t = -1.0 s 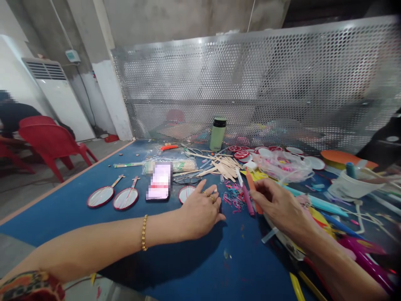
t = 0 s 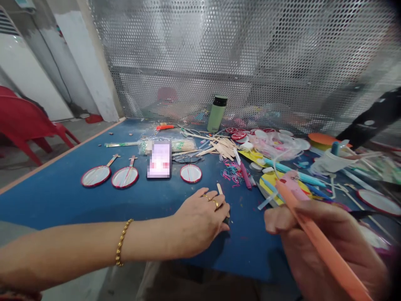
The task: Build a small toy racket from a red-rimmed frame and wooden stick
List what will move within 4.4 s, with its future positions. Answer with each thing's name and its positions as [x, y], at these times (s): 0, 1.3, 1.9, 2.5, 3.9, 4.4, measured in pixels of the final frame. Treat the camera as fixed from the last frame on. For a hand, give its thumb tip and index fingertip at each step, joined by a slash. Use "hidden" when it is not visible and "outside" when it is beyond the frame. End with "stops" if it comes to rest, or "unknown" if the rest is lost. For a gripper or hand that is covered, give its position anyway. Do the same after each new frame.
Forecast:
orange marker pen: [320, 240] [252, 198] [239, 192] stops
left hand: [231, 228]/[227, 213] [235, 249]/[232, 213] [238, 251]/[231, 211] [237, 250]/[231, 210] stops
right hand: [283, 224]/[285, 208] [241, 192]/[234, 188] [230, 184]/[228, 187] [229, 184]/[227, 186] [227, 185]/[224, 185] [227, 184]/[223, 184]

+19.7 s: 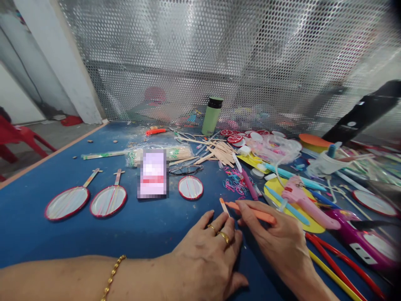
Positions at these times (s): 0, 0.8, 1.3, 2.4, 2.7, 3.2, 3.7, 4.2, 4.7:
orange marker pen: [251, 212] [247, 210] [254, 210] [258, 211] [261, 213] [260, 216] [278, 223] [292, 235] [271, 217]
flat wooden stick: [225, 209] [225, 209] [225, 216] [231, 229] [232, 231] [232, 231] [234, 228] [231, 220] [229, 215]
left hand: [252, 285]/[242, 233] [252, 286]/[243, 230] [245, 270]/[238, 238] [230, 258]/[236, 242] [230, 253]/[237, 241] [230, 251]/[236, 241] [231, 254]/[239, 245] [242, 267]/[243, 247] [244, 275]/[245, 241]
right hand: [242, 204]/[234, 204] [236, 204]/[230, 202] [244, 201]/[237, 199] [250, 205]/[240, 204] [251, 208]/[241, 209] [252, 210]/[243, 209] [268, 213]/[256, 207] [275, 219]/[261, 209] [253, 211]/[245, 204]

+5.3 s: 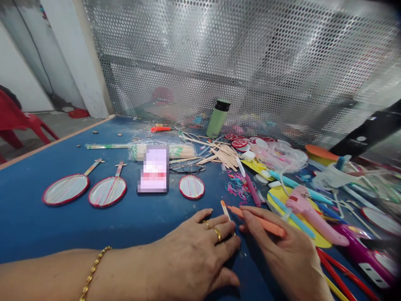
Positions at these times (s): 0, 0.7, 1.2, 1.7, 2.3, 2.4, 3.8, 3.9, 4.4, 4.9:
orange marker pen: [258, 221] [254, 220] [251, 221] [253, 222] [254, 222] [252, 223] [307, 211] [290, 198] [247, 181] [222, 179]
flat wooden stick: [227, 215] [227, 213] [226, 212] [227, 213] [228, 214] [228, 214] [233, 226] stops
left hand: [246, 290]/[244, 245] [247, 291]/[245, 243] [247, 288]/[245, 241] [247, 288]/[247, 242] [248, 288]/[246, 242] [248, 289]/[246, 242] [243, 280]/[244, 245] [244, 279]/[243, 246] [245, 288]/[246, 247] [241, 289]/[240, 242]
right hand: [245, 213]/[240, 209] [242, 214]/[234, 210] [240, 215]/[231, 208] [241, 215]/[232, 210] [242, 215]/[234, 211] [241, 216]/[232, 210] [305, 211]/[298, 183] [284, 197]/[275, 187] [239, 175]/[245, 186] [214, 174]/[220, 174]

